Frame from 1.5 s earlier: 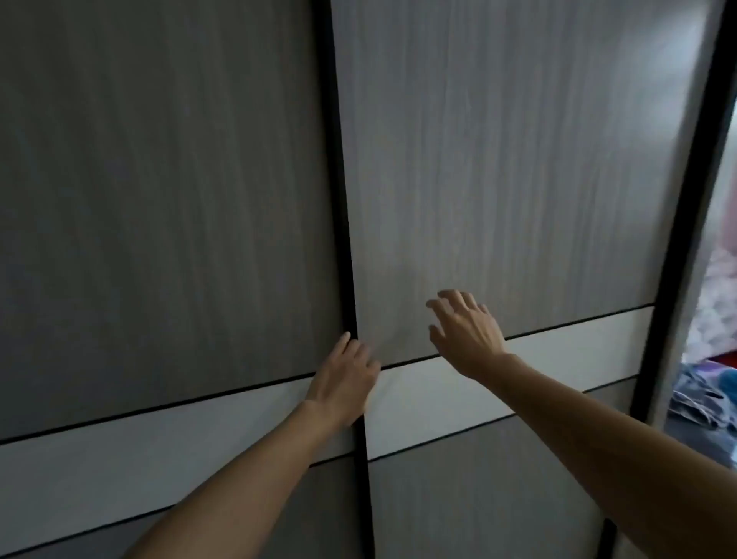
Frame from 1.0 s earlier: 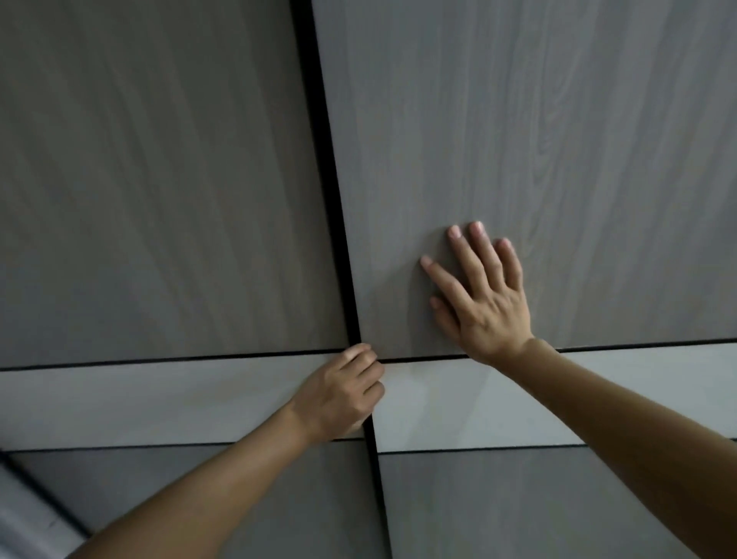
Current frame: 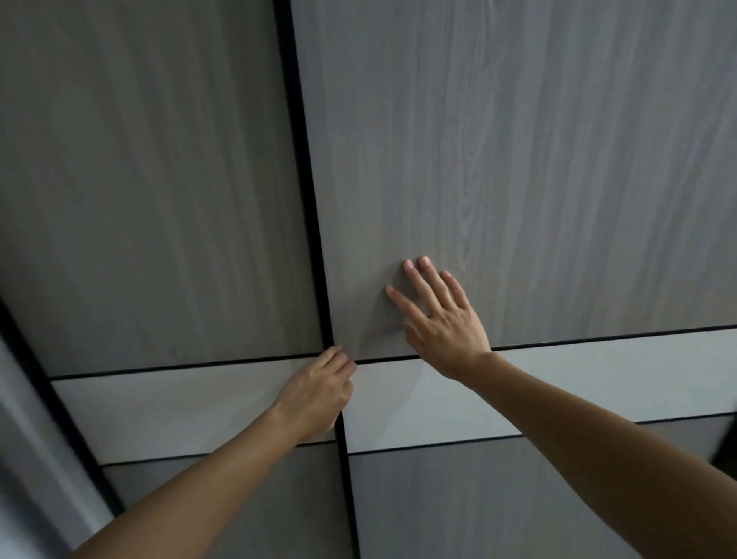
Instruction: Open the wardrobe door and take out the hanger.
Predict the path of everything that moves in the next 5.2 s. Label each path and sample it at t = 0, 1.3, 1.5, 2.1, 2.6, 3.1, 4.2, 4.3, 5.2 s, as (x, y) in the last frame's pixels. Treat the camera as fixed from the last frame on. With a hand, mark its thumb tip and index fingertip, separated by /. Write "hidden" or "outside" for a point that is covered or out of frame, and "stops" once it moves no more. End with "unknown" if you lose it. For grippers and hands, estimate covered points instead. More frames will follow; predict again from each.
gray sliding wardrobe door with white stripe: (541, 265) (348, 280) (362, 285) (362, 237) stops
blue wire hanger: hidden hidden hidden hidden hidden hidden (564, 236) (587, 233) (644, 191)
blue wire hanger: hidden hidden hidden hidden hidden hidden (583, 244) (610, 240) (668, 221)
bunch of green and pink hangers: hidden hidden hidden (653, 212) (653, 212) (653, 212) (665, 203) (683, 200) (726, 210)
left hand: (323, 398)/(324, 396) (31, 415)/(36, 422) (36, 416)/(40, 420) (359, 442)/(366, 433) (587, 407)/(580, 395) (585, 357)/(580, 347) (560, 301)/(544, 304) (561, 292)/(543, 293) (577, 296)/(563, 297)
right hand: (409, 322)/(394, 283) (171, 361)/(144, 333) (186, 371)/(160, 340) (531, 398)/(537, 391) (713, 340)/(719, 337) (598, 224)/(594, 215) (549, 200)/(559, 204) (576, 199)/(587, 204) (669, 171)/(661, 173)

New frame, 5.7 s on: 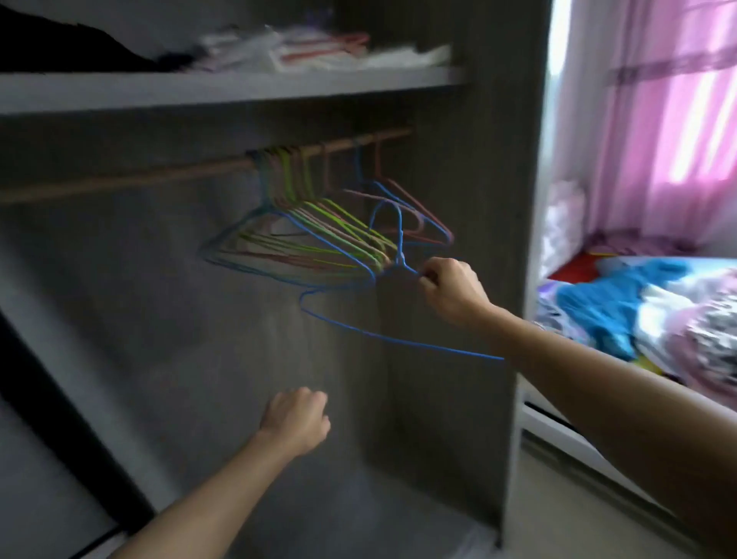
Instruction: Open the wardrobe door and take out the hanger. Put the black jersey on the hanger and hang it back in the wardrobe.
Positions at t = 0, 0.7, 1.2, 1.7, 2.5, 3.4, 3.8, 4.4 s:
left hand: (329, 412)/(317, 407) outside unknown

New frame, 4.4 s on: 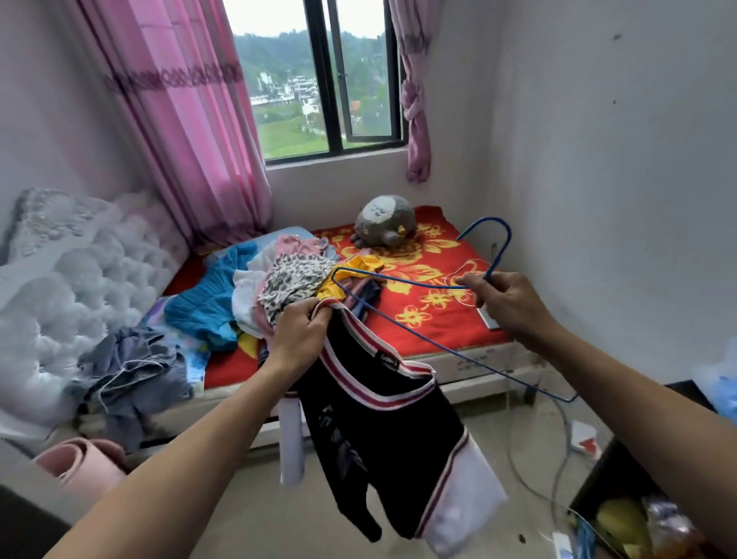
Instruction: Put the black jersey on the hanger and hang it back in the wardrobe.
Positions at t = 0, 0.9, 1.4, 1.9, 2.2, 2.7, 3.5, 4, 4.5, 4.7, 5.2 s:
blue wire hanger: (470, 313) (372, 350) (383, 375) (327, 348) (346, 341) (286, 353) (278, 342) (290, 325) (135, 436) outside hidden
black number 23 jersey: (386, 432) (316, 429) (295, 454) (287, 441) (303, 425) (301, 445) (295, 445) (318, 439) (209, 551) outside hidden
left hand: (330, 302)/(327, 324) (310, 317)/(304, 332) (321, 323)/(296, 328) (269, 324)/(240, 352) (298, 311)/(265, 340) (296, 314)/(270, 353) (279, 335)/(283, 336) (182, 360)/(179, 388) (76, 483)/(78, 489) outside unknown
right hand: (465, 273)/(465, 299) (358, 311)/(363, 325) (329, 405)/(328, 400) (405, 331)/(401, 333) (429, 339)/(418, 344) (419, 327)/(419, 326) (345, 327)/(344, 306) (354, 304)/(361, 301) (180, 409)/(191, 415) (17, 519)/(39, 526) unknown

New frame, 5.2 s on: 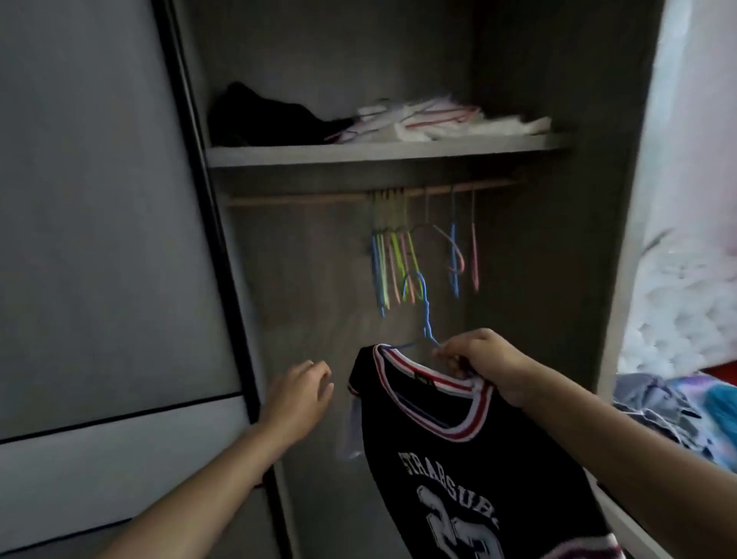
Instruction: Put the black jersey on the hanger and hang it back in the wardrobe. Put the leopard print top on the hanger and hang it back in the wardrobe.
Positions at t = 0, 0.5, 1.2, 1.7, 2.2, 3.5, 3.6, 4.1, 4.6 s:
blue wire hanger: (427, 346) (300, 215) (266, 238) (257, 235) (257, 235) hidden hidden hidden hidden
blue wire hanger: (378, 271) (378, 271) (378, 271) (381, 269) (381, 254) outside outside outside outside
black number 23 jersey: (461, 478) (334, 315) (296, 324) (279, 316) (279, 316) hidden hidden hidden hidden
bunch of green and pink hangers: (400, 265) (400, 265) (400, 265) (400, 265) (402, 251) (444, 267) hidden hidden hidden
left hand: (333, 379)/(329, 376) (281, 311)/(273, 315) (285, 317)/(273, 327) (324, 306)/(313, 310) (316, 314)/(305, 313) (573, 516)/(558, 509) (671, 553)/(651, 542) outside outside
right hand: (442, 355)/(438, 366) (308, 222)/(303, 224) (261, 246)/(268, 252) (376, 247)/(377, 235) (397, 235)/(395, 228) outside outside outside outside

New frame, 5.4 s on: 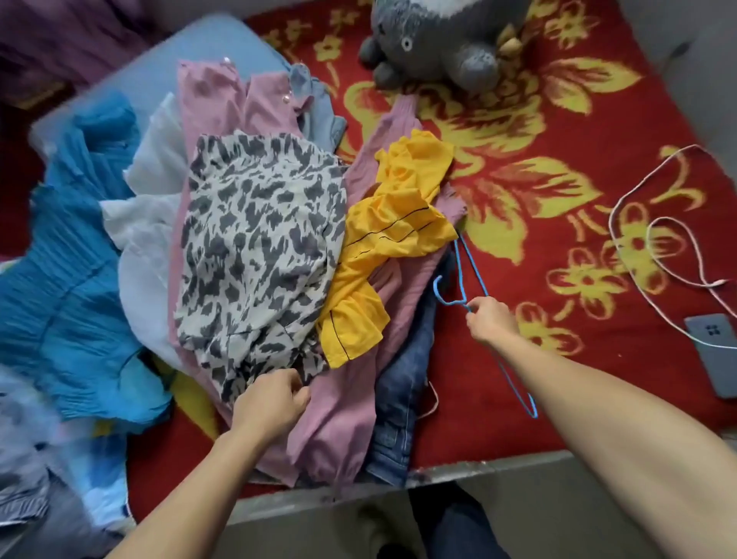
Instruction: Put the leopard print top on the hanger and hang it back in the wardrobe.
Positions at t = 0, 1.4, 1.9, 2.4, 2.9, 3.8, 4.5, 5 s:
blue wire hanger: (484, 317) (467, 312) (467, 312) (467, 312) (467, 312) (467, 312) (467, 312) (443, 328)
leopard print top: (259, 254) (259, 254) (264, 265) (256, 274) (206, 318) (223, 306) (323, 400) (333, 393)
left hand: (305, 383)/(300, 392) (241, 426)/(240, 401) (246, 417)/(252, 412) (241, 427)/(253, 421) (28, 524)/(9, 493) unknown
right hand: (471, 318)/(466, 311) (279, 400)/(281, 403) (312, 422)/(308, 423) (343, 429)/(337, 424) (159, 419)/(165, 415) unknown

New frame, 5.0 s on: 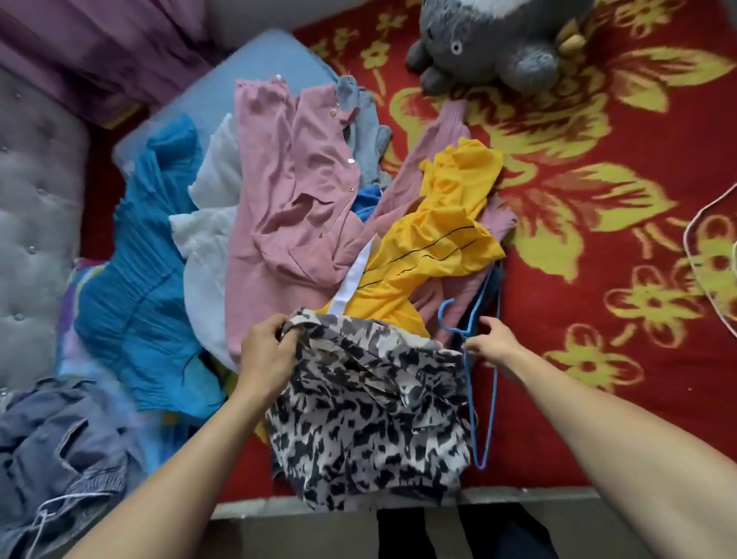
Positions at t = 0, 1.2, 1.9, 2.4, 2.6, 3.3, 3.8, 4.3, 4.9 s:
blue wire hanger: (484, 352) (445, 332) (334, 368) (245, 300) (221, 333) (232, 282) (256, 341) (149, 352) (118, 346)
leopard print top: (371, 413) (339, 418) (303, 450) (281, 444) (273, 447) (298, 437) (323, 432) (288, 405) (297, 375)
left hand: (296, 327)/(296, 344) (257, 313)/(257, 336) (248, 372)/(230, 354) (139, 358)/(157, 350) (54, 382)/(98, 376) outside/(26, 466) (147, 393)/(160, 415) outside/(15, 322) outside
right hand: (465, 351)/(478, 323) (433, 288)/(424, 311) (305, 339)/(309, 359) (280, 376)/(327, 329) (260, 351)/(279, 361) (389, 217)/(385, 255) (352, 231)/(356, 282) (412, 312)/(412, 306) (396, 187)/(367, 187)

